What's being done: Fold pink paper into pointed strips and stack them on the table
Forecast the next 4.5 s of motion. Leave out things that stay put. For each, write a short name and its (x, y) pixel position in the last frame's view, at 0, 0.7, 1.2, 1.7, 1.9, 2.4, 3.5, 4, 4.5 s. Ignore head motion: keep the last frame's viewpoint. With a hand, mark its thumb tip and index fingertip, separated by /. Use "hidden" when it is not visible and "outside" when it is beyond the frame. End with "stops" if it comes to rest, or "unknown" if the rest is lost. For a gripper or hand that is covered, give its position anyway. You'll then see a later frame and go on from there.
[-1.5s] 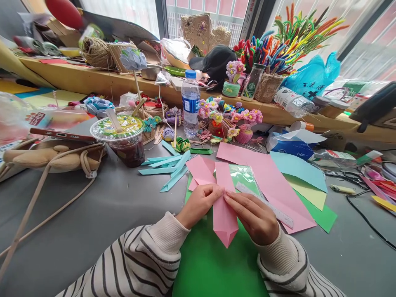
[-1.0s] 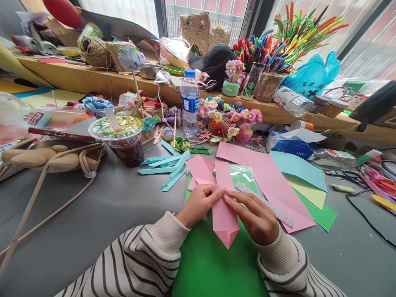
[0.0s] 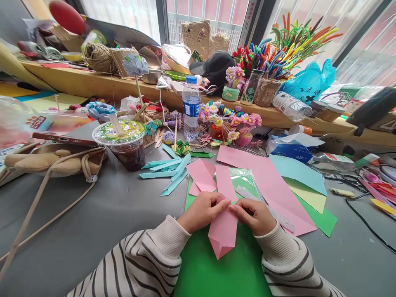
folded pink paper strip: (223, 230) (223, 227) (222, 230) (223, 227) (221, 224) (221, 225) (220, 222) (220, 226) (222, 231)
left hand: (230, 201)/(224, 215) (233, 213)/(229, 218) (234, 215)/(227, 219) (235, 212)/(230, 217) (234, 209)/(230, 214) (234, 207)/(229, 214) (229, 194)/(228, 203) (230, 195)/(226, 204) (232, 197)/(226, 207)
right hand: (231, 206)/(238, 220) (235, 206)/(242, 222) (236, 203)/(237, 217) (235, 202)/(237, 215) (235, 202)/(236, 212) (234, 203)/(234, 209) (234, 206)/(236, 213) (230, 205)/(236, 216) (232, 207)/(241, 222)

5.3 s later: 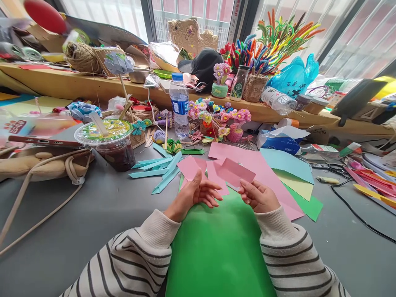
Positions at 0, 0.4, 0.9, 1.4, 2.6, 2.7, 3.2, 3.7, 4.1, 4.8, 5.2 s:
folded pink paper strip: (235, 173) (219, 181) (216, 178) (219, 180) (220, 177) (220, 178) (219, 176) (219, 177) (217, 179) stops
left hand: (203, 171)/(221, 191) (220, 192)/(220, 199) (218, 189)/(217, 195) (220, 191)/(216, 199) (225, 198)/(222, 205) (225, 199)/(222, 204) (225, 197)/(223, 204) (225, 198)/(225, 204) (225, 200)/(228, 203) (224, 197)/(225, 203) (225, 199)/(225, 206)
right hand: (241, 181)/(242, 187) (228, 188)/(228, 197) (225, 191)/(224, 197) (231, 198)/(222, 197) (227, 193)/(227, 195) (227, 193)/(227, 195) (227, 193)/(229, 185) (226, 192)/(225, 199) stops

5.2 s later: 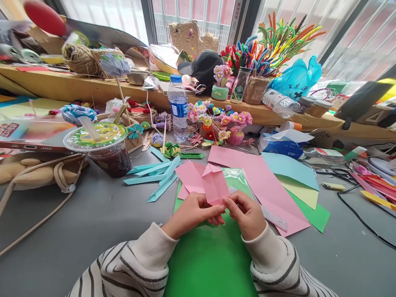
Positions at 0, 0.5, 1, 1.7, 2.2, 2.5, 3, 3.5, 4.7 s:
folded pink paper strip: (215, 186) (218, 187) (220, 189) (226, 193) (224, 193) (223, 194) (221, 193) (223, 187) (221, 186)
left hand: (226, 208)/(226, 216) (226, 210)/(225, 215) (227, 215)/(226, 221) (226, 219)/(221, 223) (228, 219)/(222, 224) (226, 217)/(223, 222) (225, 217)/(221, 223) (226, 212)/(225, 217) (226, 208)/(221, 217)
right hand: (225, 198)/(226, 208) (225, 200)/(232, 212) (224, 202)/(224, 215) (220, 204)/(219, 220) (219, 205)/(218, 212) (228, 201)/(232, 213) (236, 192)/(239, 207) (225, 201)/(226, 212) (226, 200)/(224, 212)

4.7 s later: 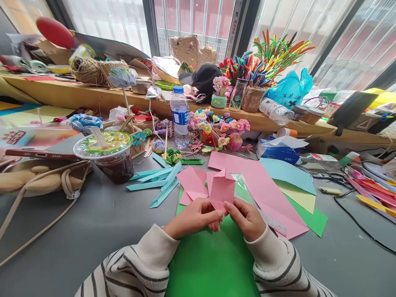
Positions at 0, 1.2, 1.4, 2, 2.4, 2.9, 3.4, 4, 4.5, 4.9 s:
folded pink paper strip: (222, 191) (227, 210) (227, 205) (226, 209) (223, 209) stops
left hand: (227, 213)/(223, 223) (223, 217)/(217, 228) (222, 203)/(219, 214) (220, 201)/(222, 206) (220, 201)/(225, 200) (221, 199)/(226, 206) (220, 198)/(223, 209) (218, 197)/(222, 208) (220, 203)/(225, 198) (219, 198)/(223, 204)
right hand: (227, 205)/(225, 217) (241, 194)/(247, 206) (242, 195)/(247, 207) (235, 201)/(228, 201) (232, 205)/(225, 198) (231, 208)/(224, 200) (230, 208)/(223, 201) (232, 204)/(225, 201) (235, 203)/(227, 199) (235, 206)/(226, 202)

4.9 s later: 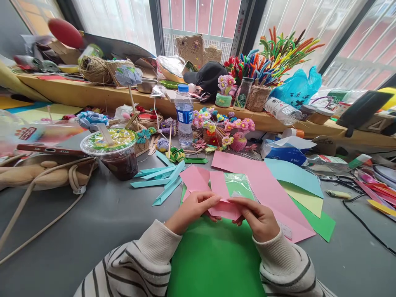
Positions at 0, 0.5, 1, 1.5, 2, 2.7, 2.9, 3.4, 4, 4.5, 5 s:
folded pink paper strip: (225, 210) (224, 208) (225, 210) (224, 211) (224, 211) (224, 217) (224, 215) (225, 213) (224, 219) (222, 214) (221, 212)
left hand: (222, 197)/(226, 204) (224, 203)/(226, 203) (222, 200)/(226, 203) (226, 203)/(226, 205) (224, 202)/(224, 205) (223, 205)/(223, 208) (222, 202)/(221, 208) (221, 199)/(218, 209) (223, 200)/(221, 204) (226, 206)/(219, 212) (227, 203)/(217, 212)
right hand: (238, 206)/(229, 201) (234, 202)/(228, 204) (232, 203)/(227, 204) (232, 205)/(228, 205) (230, 207)/(227, 207) (230, 208)/(231, 217) (232, 207)/(231, 215) (232, 206)/(232, 214) (229, 214)/(233, 225) (227, 210)/(233, 222) (227, 211)/(230, 222)

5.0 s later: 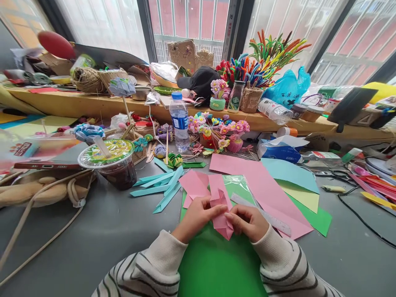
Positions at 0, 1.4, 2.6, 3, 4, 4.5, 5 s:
folded pink paper strip: (222, 215) (224, 230) (218, 212) (218, 212) (218, 206) (220, 205) (221, 199)
left hand: (227, 207)/(218, 216) (229, 217)/(216, 226) (222, 204)/(212, 212) (224, 204)/(216, 211) (222, 202)/(218, 211) (225, 207)/(219, 213) (229, 213)/(228, 219)
right hand: (227, 214)/(231, 224) (231, 207)/(233, 221) (224, 210)/(229, 226) (224, 212)/(228, 228) (231, 206)/(231, 221) (228, 209)/(231, 220) (231, 205)/(233, 217)

